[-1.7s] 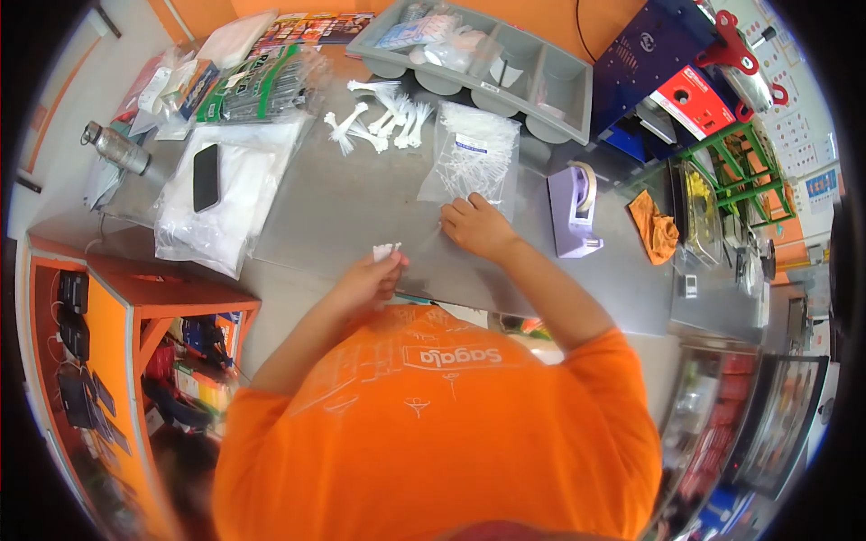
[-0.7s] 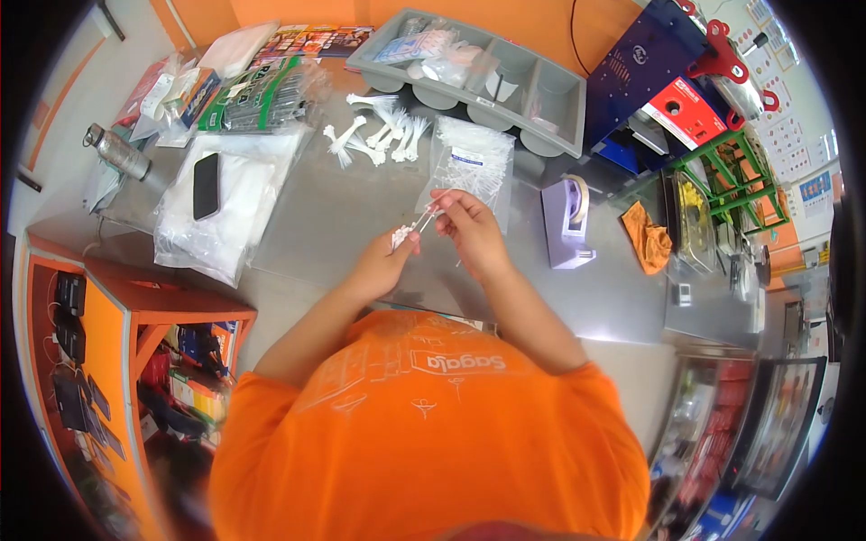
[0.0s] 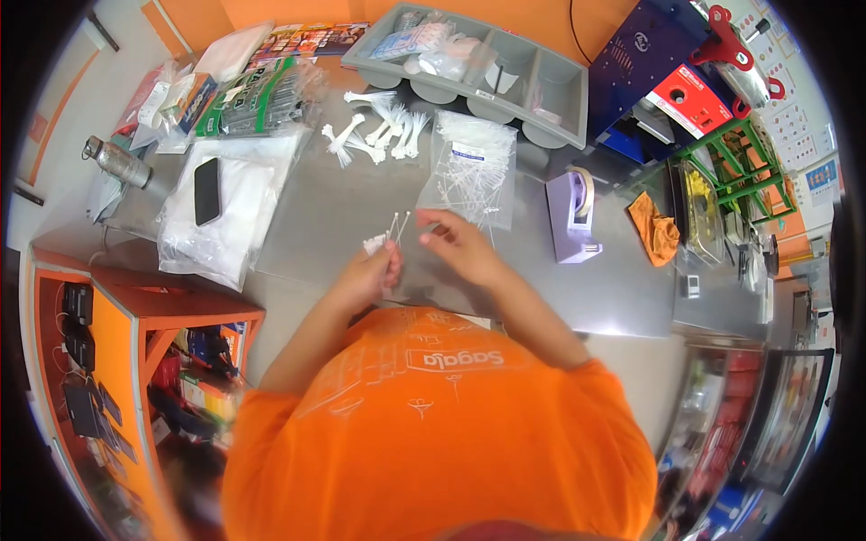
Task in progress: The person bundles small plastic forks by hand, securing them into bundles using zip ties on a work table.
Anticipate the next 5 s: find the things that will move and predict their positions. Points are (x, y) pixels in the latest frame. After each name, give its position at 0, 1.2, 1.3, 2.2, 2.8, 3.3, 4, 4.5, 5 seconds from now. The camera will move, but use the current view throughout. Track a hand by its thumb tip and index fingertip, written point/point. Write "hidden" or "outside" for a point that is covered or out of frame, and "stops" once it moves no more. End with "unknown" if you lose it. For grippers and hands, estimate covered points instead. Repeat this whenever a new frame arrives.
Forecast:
bunch of white zip ties: (376, 248) (377, 248) (379, 245) (389, 251) (399, 270) (392, 276) (379, 268) (363, 265) (360, 227)
left hand: (390, 241)/(393, 260) (395, 252)/(389, 250) (400, 246)/(385, 240) (399, 249)/(409, 256) (408, 267)/(426, 271) (406, 272)/(415, 282) (395, 268)/(403, 278) (377, 260)/(386, 268) (389, 227)/(390, 220)
right hand: (430, 232)/(425, 215) (410, 246)/(409, 241) (440, 235)/(440, 229) (413, 250)/(414, 239) (422, 268)/(425, 259) (448, 238)/(452, 222) (465, 270)/(456, 258) (431, 252)/(435, 246) (402, 223)/(402, 219)

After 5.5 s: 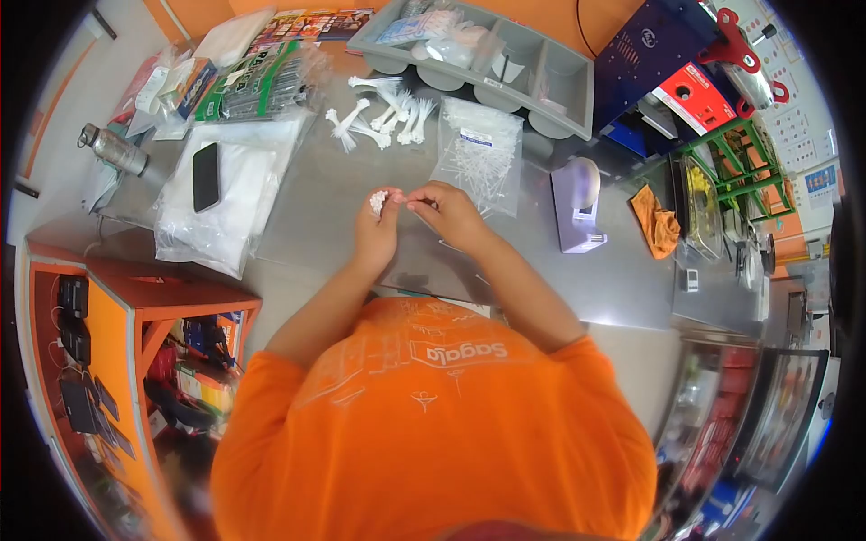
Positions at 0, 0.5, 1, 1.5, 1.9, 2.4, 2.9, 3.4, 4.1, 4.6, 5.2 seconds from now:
bunch of white zip ties: (377, 204) (356, 203) (372, 218) (367, 219) (365, 222) (377, 225) (388, 229) (366, 236) (365, 232) (376, 239) (399, 254)
left hand: (399, 194)/(400, 194) (365, 189)/(374, 199) (386, 209)/(394, 204) (384, 207)/(397, 212) (378, 210)/(389, 219) unknown
right hand: (413, 206)/(413, 201) (439, 214)/(437, 207) (412, 234)/(413, 232) (423, 238)/(419, 234) (514, 277)/(515, 267) (493, 287)/(496, 278) (472, 261)/(478, 259) (456, 243)/(457, 233) (453, 250)/(451, 244) (403, 239)/(409, 235) (413, 271)/(402, 250)

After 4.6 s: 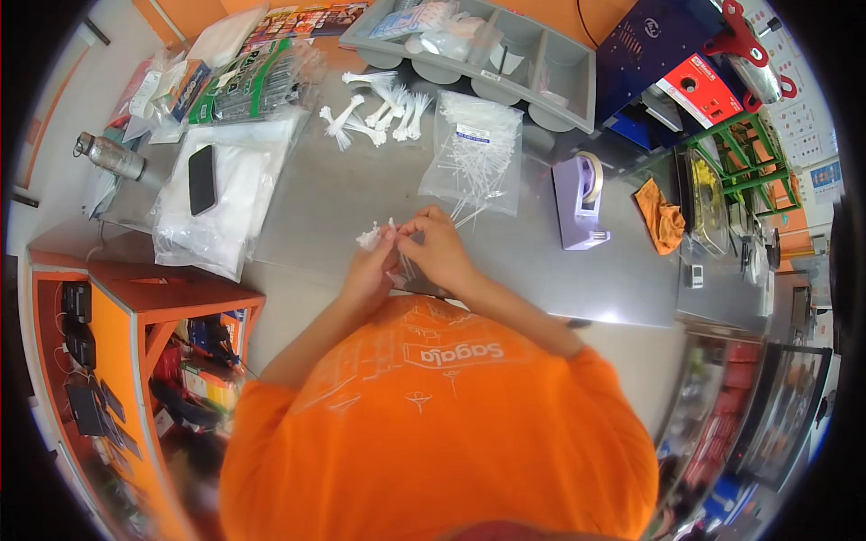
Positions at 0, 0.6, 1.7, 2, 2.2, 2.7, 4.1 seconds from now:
bunch of white zip ties: (371, 241) (395, 256) (361, 226) (349, 219) (344, 218) (351, 222) (388, 238)
left hand: (386, 232)/(405, 231) (414, 246)/(429, 258) (395, 222)/(396, 219) (380, 213)/(379, 216) (369, 207)/(367, 211) (376, 217)/(375, 219) (404, 240)/(405, 240)
right hand: (398, 240)/(404, 236) (408, 275)/(397, 252) (416, 223)/(418, 217) (417, 232)/(412, 221) (425, 231)/(420, 225) (430, 211)/(426, 204) (437, 228)/(426, 217)

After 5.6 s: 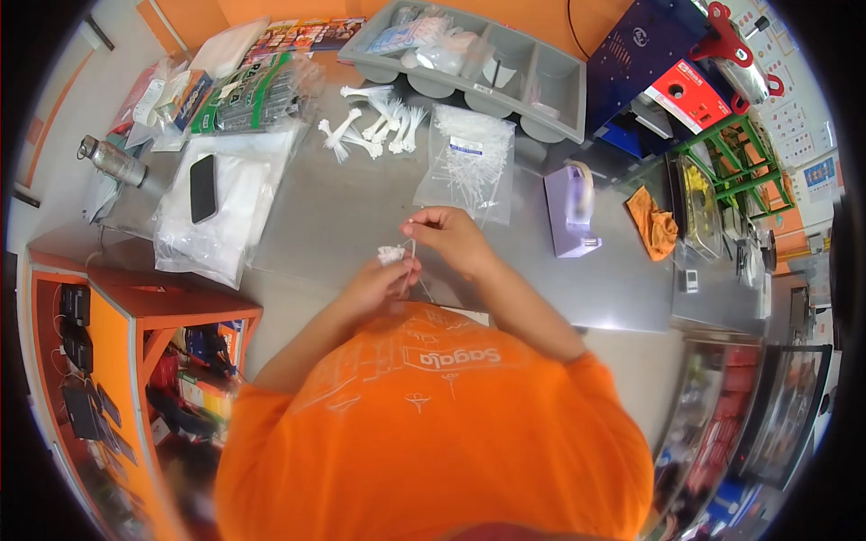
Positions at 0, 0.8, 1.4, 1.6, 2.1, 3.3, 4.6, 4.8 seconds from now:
bunch of white zip ties: (391, 257) (344, 245) (394, 259) (384, 262) (368, 254) (406, 247) (347, 230) (347, 235)
left hand: (410, 257)/(416, 266) (356, 234)/(365, 242) (414, 260)/(423, 267) (399, 262)/(410, 272) (385, 251)/(396, 259) (412, 250)/(412, 242) (370, 235)/(367, 231) (371, 236)/(368, 232)
right hand: (408, 228)/(407, 228) (439, 317)/(429, 304) (418, 286)/(411, 276) (416, 280)/(408, 268) (450, 225)/(453, 207) (478, 237)/(471, 222) (437, 245)/(435, 241) (450, 250)/(447, 245)

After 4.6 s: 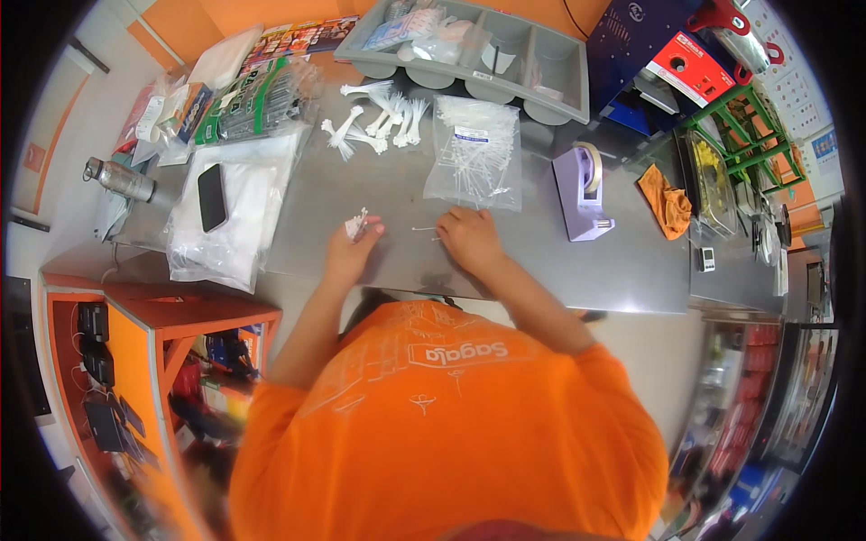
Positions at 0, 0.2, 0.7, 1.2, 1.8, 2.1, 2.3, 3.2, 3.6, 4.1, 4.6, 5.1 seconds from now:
bunch of white zip ties: (356, 227) (356, 232) (361, 235) (373, 241) (399, 249) (407, 252) (390, 250) (366, 252) (352, 223) (384, 252) (377, 258) (364, 244)
left hand: (380, 230)/(376, 227) (381, 231)/(377, 227) (374, 223)/(389, 221) (379, 227)/(392, 236) (415, 245)/(425, 254) (425, 249)/(432, 259) (407, 245)/(416, 255) (381, 245)/(392, 250) (373, 210)/(378, 212) (401, 242)/(415, 249) (389, 247)/(401, 257) (381, 232)/(390, 234)
right hand: (448, 235)/(446, 231) (462, 240)/(458, 235) (427, 246)/(434, 239) (405, 239)/(408, 237) (456, 225)/(460, 199) (452, 191)/(459, 164) (456, 226)/(455, 204) (437, 222)/(436, 218) (418, 189)/(414, 189) (412, 209)/(398, 192) (455, 227)/(453, 220) (430, 212)/(431, 208)

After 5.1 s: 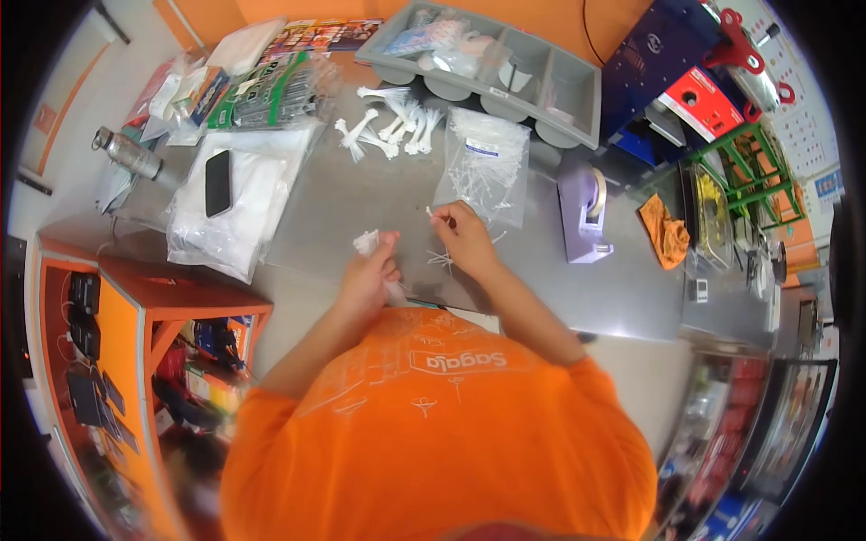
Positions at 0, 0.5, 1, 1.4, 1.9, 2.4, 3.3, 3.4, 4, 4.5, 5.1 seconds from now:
bunch of white zip ties: (368, 246) (376, 234) (376, 234) (397, 257) (410, 258) (460, 278) (472, 268) (475, 271) (452, 257) (424, 278) (360, 257)
single white zip tie: hidden hidden hidden hidden (485, 247) (497, 249) (529, 236) (528, 235) (472, 277) hidden hidden
left hand: (386, 236)/(394, 239) (408, 223)/(411, 218) (396, 224)/(407, 226) (416, 249)/(424, 261) (428, 258)/(437, 270) (463, 278)/(466, 272) (464, 263)/(462, 257) (465, 266)/(461, 258) (467, 265)/(472, 266) (440, 279)/(445, 288) (372, 248)/(381, 256)
right hand: (436, 221)/(437, 218) (420, 229)/(413, 227) (414, 248)/(406, 244) (420, 272)/(410, 253) (514, 245)/(511, 237) (522, 256)/(523, 253) (554, 258)/(552, 247) (551, 255)/(548, 246) (501, 276)/(497, 269) (443, 278)/(440, 252) (429, 252)/(428, 249)

